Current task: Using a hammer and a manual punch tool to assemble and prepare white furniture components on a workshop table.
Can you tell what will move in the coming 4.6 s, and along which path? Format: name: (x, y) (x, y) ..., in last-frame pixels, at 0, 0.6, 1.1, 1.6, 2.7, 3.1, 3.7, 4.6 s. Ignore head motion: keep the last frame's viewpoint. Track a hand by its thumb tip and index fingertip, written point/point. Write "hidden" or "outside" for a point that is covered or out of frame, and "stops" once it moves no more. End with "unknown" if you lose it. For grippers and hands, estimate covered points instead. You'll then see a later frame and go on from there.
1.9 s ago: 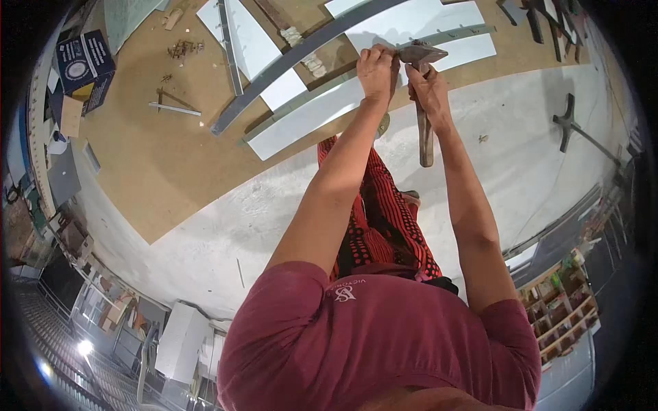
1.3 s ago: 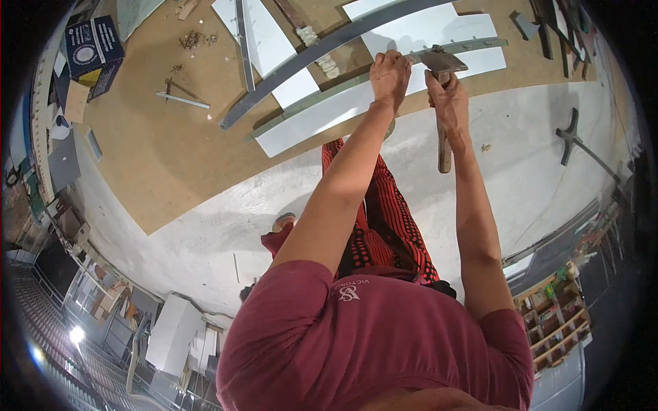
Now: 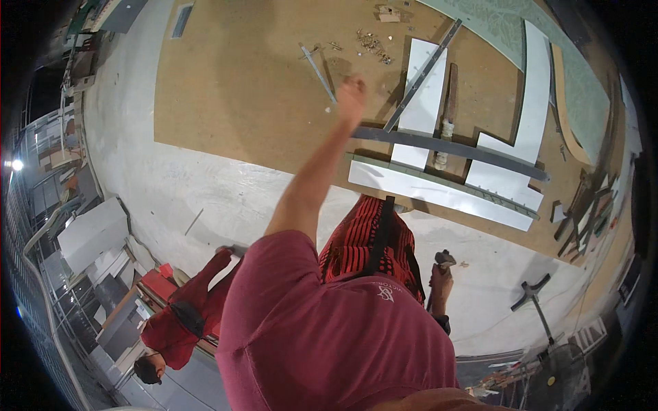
wooden-handled hammer: (440, 273) (418, 268) (415, 261) (414, 271) (420, 283) (466, 232) (476, 215) (464, 240)
left hand: (362, 84)/(362, 81) (357, 31)/(347, 33) (429, 106)/(433, 103) (470, 179)/(469, 175) (467, 179)/(468, 176) (466, 181)/(467, 176) (467, 186)/(467, 181) (459, 172)/(463, 165)
right hand: (436, 264)/(437, 269) (413, 259)/(413, 263) (409, 256)/(412, 261) (412, 267)/(412, 271) (418, 277)/(417, 280) (465, 221)/(465, 222) (477, 197)/(474, 200) (463, 224)/(460, 232)

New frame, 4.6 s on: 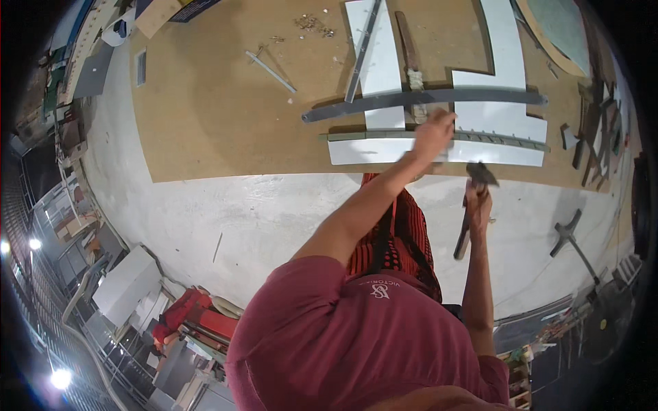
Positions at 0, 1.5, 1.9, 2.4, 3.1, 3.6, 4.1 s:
wooden-handled hammer: (474, 198) (437, 246) (442, 250) (440, 249) (442, 254) (453, 241) (471, 183)
left hand: (445, 124)/(447, 114) (318, 44)/(313, 44) (331, 47)/(329, 44) (445, 135)/(444, 131) (452, 134)/(450, 129) stops
right hand: (467, 180)/(468, 190) (433, 238)/(434, 242) (438, 244)/(439, 246) (434, 246)/(438, 248) (438, 250)/(440, 252) (447, 234)/(450, 237) (464, 167)/(467, 167)

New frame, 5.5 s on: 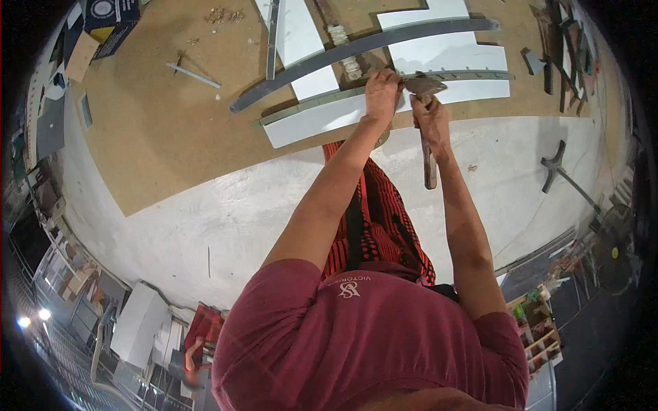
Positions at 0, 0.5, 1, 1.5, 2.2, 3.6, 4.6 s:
wooden-handled hammer: (426, 117) (426, 116) (427, 114) (448, 113) (430, 111) (411, 192) (415, 211)
left hand: (401, 86)/(401, 79) (401, 85)/(401, 79) (404, 85)/(402, 80) (403, 86)/(400, 79) (402, 84)/(400, 79) (245, 28)/(241, 25) (372, 86)/(369, 80)
right hand: (413, 96)/(416, 102) (410, 95)/(416, 102) (411, 94)/(419, 98) (433, 95)/(439, 109) (411, 94)/(420, 99) (401, 191)/(409, 192) (407, 208)/(412, 209)

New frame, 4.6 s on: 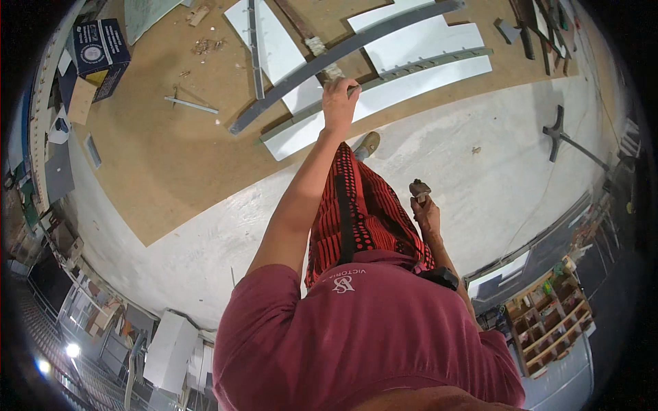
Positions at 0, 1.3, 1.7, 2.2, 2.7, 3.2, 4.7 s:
wooden-handled hammer: (422, 200) (424, 214) (423, 217) (422, 217) (421, 216) (421, 216) (409, 145)
right hand: (413, 199)/(419, 199) (418, 214)/(423, 213) (417, 216)/(422, 217) (415, 216)/(422, 216) (414, 217)/(420, 214) (414, 217)/(421, 213) (391, 131)/(400, 136)

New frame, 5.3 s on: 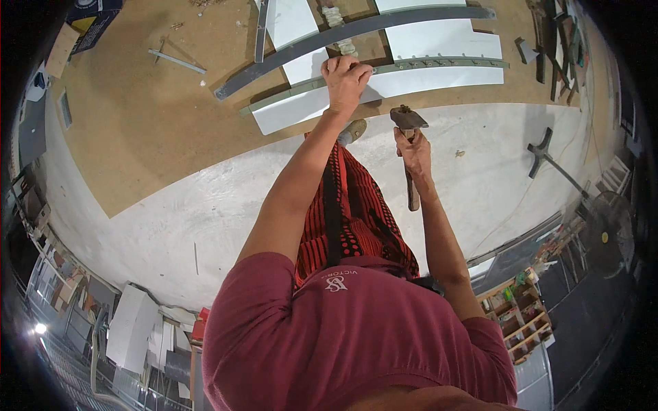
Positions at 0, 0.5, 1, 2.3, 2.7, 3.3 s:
wooden-handled hammer: (409, 147) (409, 139) (418, 165) (419, 188) (417, 190) (416, 193)
left hand: (369, 74)/(369, 70) (365, 74)/(366, 71) (378, 107)/(373, 100) (367, 85)/(364, 78) (363, 66)/(362, 63) (365, 66)/(362, 63)
right hand: (395, 130)/(401, 137) (393, 122)/(400, 127) (408, 149)/(410, 155) (409, 175)/(413, 178) (408, 178)/(411, 182) (408, 180)/(412, 180)

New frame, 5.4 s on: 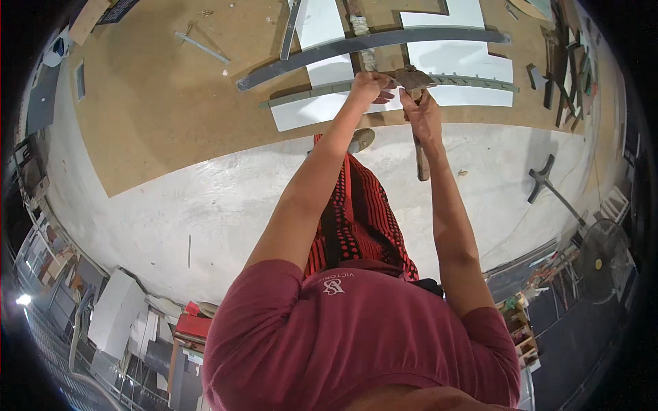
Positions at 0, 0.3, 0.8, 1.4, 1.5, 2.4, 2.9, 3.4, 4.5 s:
wooden-handled hammer: (417, 111) (418, 116) (427, 178) (394, 193) (390, 192) (393, 223) (391, 222) (404, 182) (394, 117)
left hand: (387, 81)/(392, 81) (383, 82)/(391, 81) (295, 30)/(297, 30) outside outside (367, 83)/(366, 77) (369, 82)/(367, 78) (375, 85)/(374, 80) (371, 84)/(373, 78)
right hand: (399, 92)/(407, 96) (402, 96)/(410, 101) (416, 161)/(420, 170) (385, 187)/(390, 190) (382, 186)/(388, 190) (386, 218)/(389, 217) (383, 219)/(388, 219) (396, 167)/(398, 169) (381, 96)/(385, 103)

